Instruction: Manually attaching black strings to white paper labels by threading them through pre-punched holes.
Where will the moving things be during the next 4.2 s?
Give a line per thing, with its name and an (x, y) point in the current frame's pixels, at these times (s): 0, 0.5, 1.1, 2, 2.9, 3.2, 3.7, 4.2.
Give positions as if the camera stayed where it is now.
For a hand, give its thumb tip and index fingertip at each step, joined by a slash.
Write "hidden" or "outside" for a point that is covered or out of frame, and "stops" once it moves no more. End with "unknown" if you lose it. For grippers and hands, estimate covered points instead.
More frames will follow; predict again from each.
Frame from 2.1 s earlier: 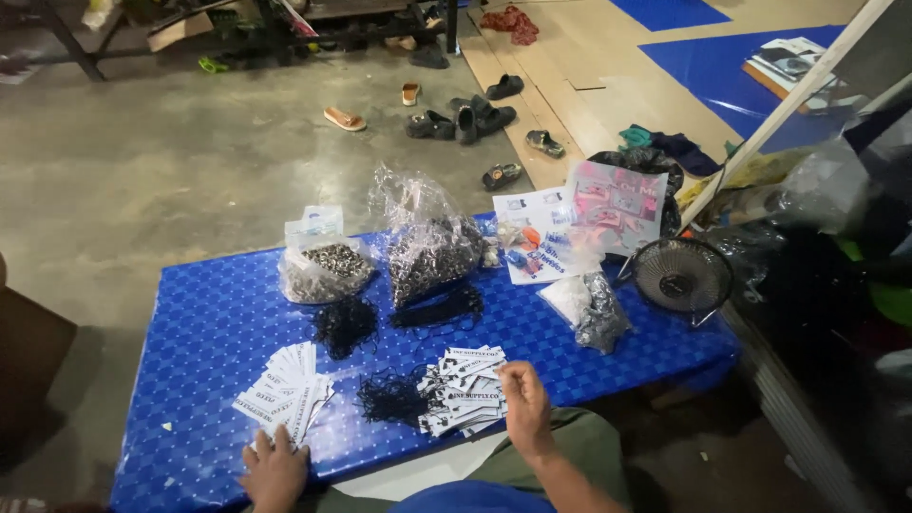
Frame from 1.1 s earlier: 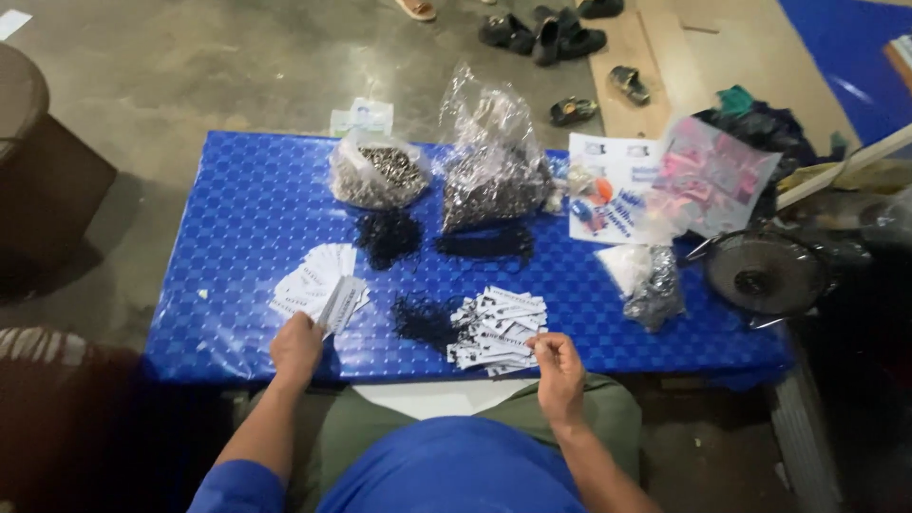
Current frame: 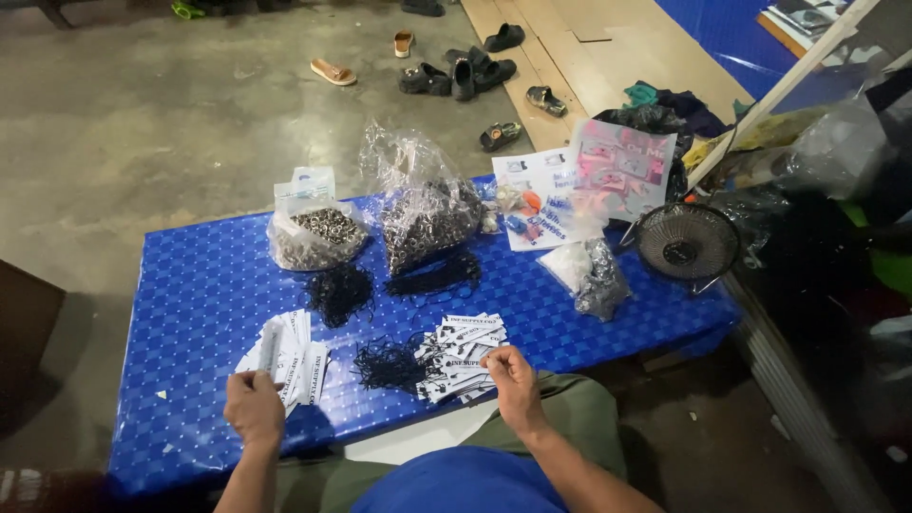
white printed paper label: (268, 351) (390, 373) (417, 364) (416, 377) (429, 367) (400, 358) (428, 394) (432, 405)
white printed paper label: (284, 373) (266, 415) stops
thin black string: (484, 362) (435, 356) (429, 369) (427, 358) (444, 374) (432, 366) (434, 359) (429, 365)
left hand: (257, 377)/(261, 381) (354, 375)/(364, 360) (411, 361)/(409, 338) (404, 361)/(411, 342) (440, 384)/(413, 337) (414, 367)/(376, 334) (436, 377)/(438, 355) (425, 375)/(439, 370)
right hand: (492, 361)/(486, 366) (437, 364)/(439, 374) (426, 377)/(432, 381) (431, 356)/(436, 366) (442, 364)/(443, 365) (443, 366)/(443, 371) stops

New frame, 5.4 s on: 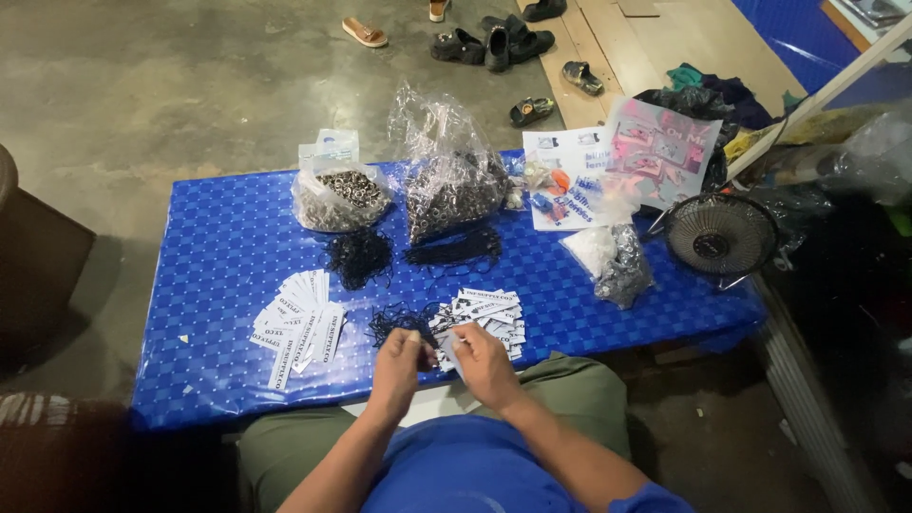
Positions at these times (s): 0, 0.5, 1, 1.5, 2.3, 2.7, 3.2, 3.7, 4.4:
white printed paper label: (453, 349) (477, 331) (489, 329) (489, 308) (489, 308) (489, 308) (489, 308) (489, 308) hidden
thin black string: (430, 346) (413, 327) (410, 346) hidden hidden hidden hidden hidden hidden
thin black string: hidden hidden hidden hidden hidden hidden (479, 278) (505, 283) (486, 252)
left hand: (414, 335)/(424, 343) (356, 327)/(365, 330) (348, 345)/(356, 349) (348, 347)/(345, 343) (415, 369)/(379, 336) (418, 370)/(381, 336) (419, 370)/(381, 338) (419, 372)/(383, 338) (397, 360)/(358, 328)
right hand: (458, 340)/(448, 339) (478, 340)/(475, 333) (475, 357)/(474, 361) (498, 316)/(503, 296) (500, 280)/(495, 264) (507, 280)/(503, 267) (509, 280)/(506, 268) (516, 282)/(518, 284) (494, 243)/(493, 237)

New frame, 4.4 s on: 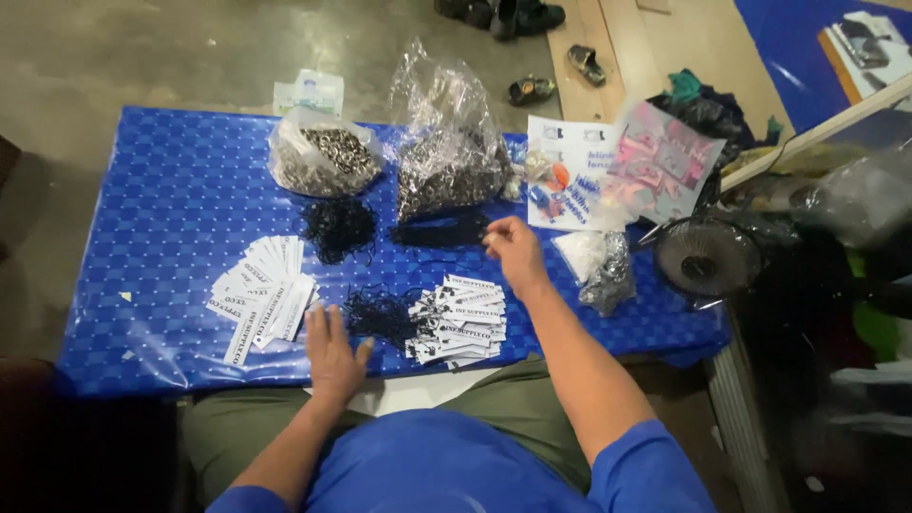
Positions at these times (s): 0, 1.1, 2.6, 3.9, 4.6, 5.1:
thin black string: (482, 245) (445, 338) (443, 343) (445, 340) (441, 372) (441, 373)
left hand: (372, 344)/(333, 307) (396, 339)/(388, 341) (394, 344)/(393, 349) (396, 341)/(396, 346) (446, 375)/(425, 388) (441, 375)/(430, 381)
right hand: (492, 237)/(491, 231) (499, 344)/(500, 338) (485, 348)/(486, 343) (485, 349)/(491, 331) (444, 392)/(442, 390) (445, 392)/(442, 393)

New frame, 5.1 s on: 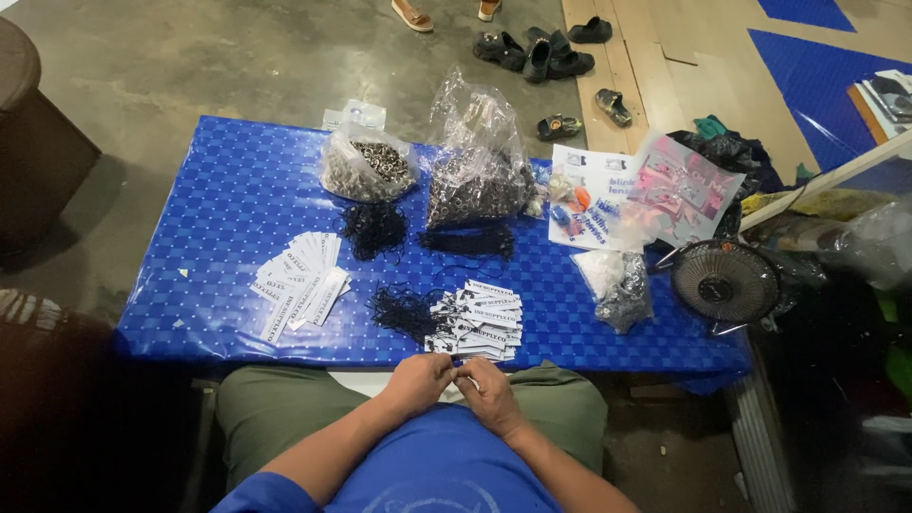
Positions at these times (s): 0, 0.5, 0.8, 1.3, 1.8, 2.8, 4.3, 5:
white printed paper label: (276, 321) (276, 321) (276, 321) (283, 305) (275, 286) (452, 362) (445, 357) (446, 319)
thin black string: (456, 366) (462, 370) (467, 364) (466, 366) (467, 362) (463, 358) (445, 355) (444, 313)
left hand: (455, 371)/(444, 377) (417, 330)/(410, 336) (294, 330)/(255, 310) (277, 330)/(257, 330) (274, 313)/(263, 321) (438, 375)/(430, 379) (440, 363)/(444, 360) (439, 319)/(445, 314)
right hand: (458, 378)/(455, 382) (465, 369)/(464, 377) (470, 366)/(471, 370) (467, 367)/(470, 373) (467, 366)/(469, 372) (462, 361)/(463, 373) (449, 354)/(453, 365) (447, 317)/(452, 323)

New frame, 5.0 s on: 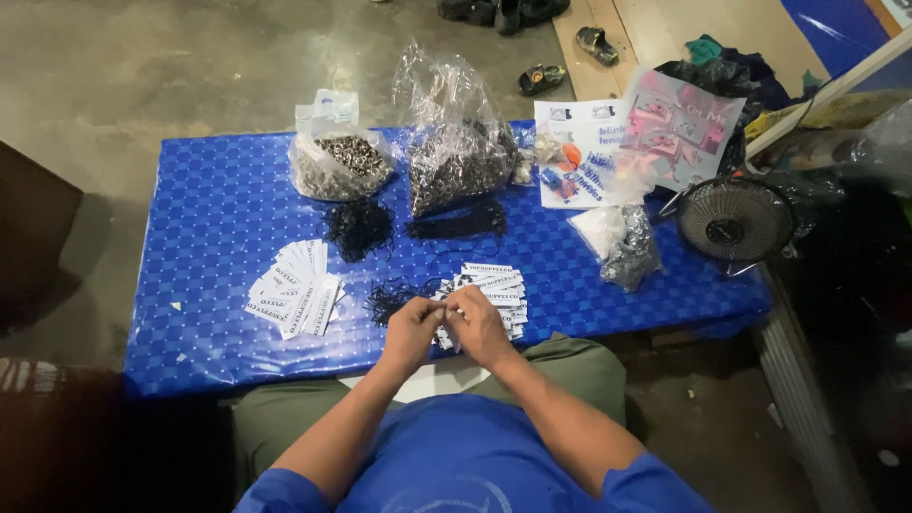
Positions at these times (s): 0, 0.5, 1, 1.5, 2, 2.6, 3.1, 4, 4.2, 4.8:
white printed paper label: (445, 312) (445, 324) (450, 344) (451, 329) (488, 302) (483, 278) (489, 276) (489, 276) hidden hidden
thin black string: (443, 305) (437, 311) (444, 315) (438, 313) (412, 302) (411, 294) hidden hidden hidden hidden
thin black string: hidden hidden hidden hidden hidden hidden (470, 255) (504, 258) (460, 286) (441, 287)
left hand: (439, 312)/(445, 305) (435, 312)/(441, 318) (448, 317)/(447, 321) (435, 310)/(441, 318) (339, 294)/(349, 301) (362, 307)/(359, 307) (414, 339)/(378, 302) (417, 300)/(402, 284) (449, 280)/(458, 284) (406, 288)/(404, 280)
right hand: (445, 309)/(451, 315) (447, 316)/(452, 325) (449, 321)/(454, 323) (441, 330)/(443, 320) (494, 310)/(478, 296) (495, 289)/(490, 274) (509, 261)/(503, 249) (516, 261)/(521, 256) (468, 284)/(472, 287) (488, 297)/(486, 297)

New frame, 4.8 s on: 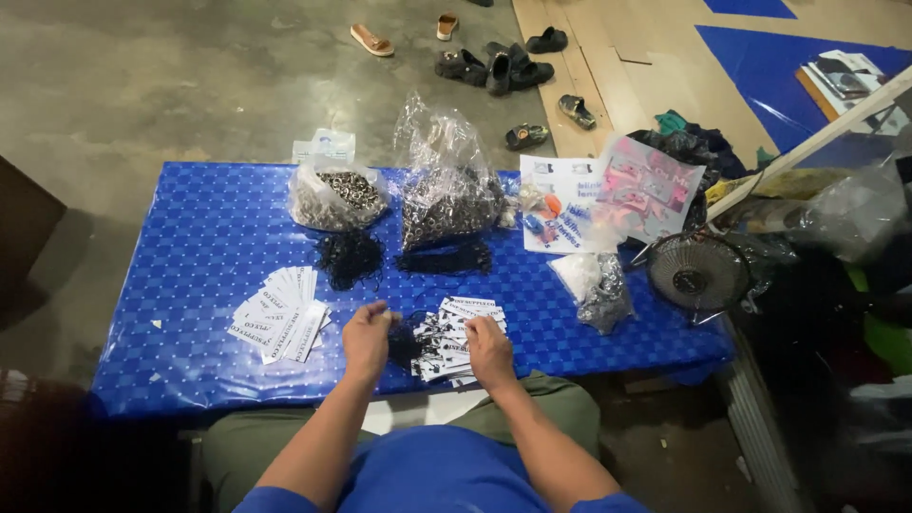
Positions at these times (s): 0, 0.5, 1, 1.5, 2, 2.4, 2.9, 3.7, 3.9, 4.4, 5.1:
white printed paper label: hidden hidden hidden hidden hidden (305, 329) (305, 329) (308, 328) (308, 328) (294, 324) (316, 306)
thin black string: (425, 316) (422, 325) (429, 327) (433, 323) (428, 353) (428, 350) (476, 305) (449, 331) stops
left hand: (392, 315)/(389, 307) (387, 329)/(380, 318) (385, 333)/(387, 325) (398, 340)/(394, 342) (429, 359)/(425, 337) (424, 356)/(424, 330) (308, 359)/(281, 343) (297, 359)/(286, 359) (296, 358)/(290, 363) (284, 352)/(280, 356) (318, 336)/(301, 325)
right hand: (470, 329)/(468, 329) (469, 343)/(467, 345) (480, 338)/(477, 338) (484, 330)/(480, 320) (430, 369)/(427, 361) (425, 354)/(425, 362) (479, 304)/(479, 307) (453, 332)/(452, 336) stops

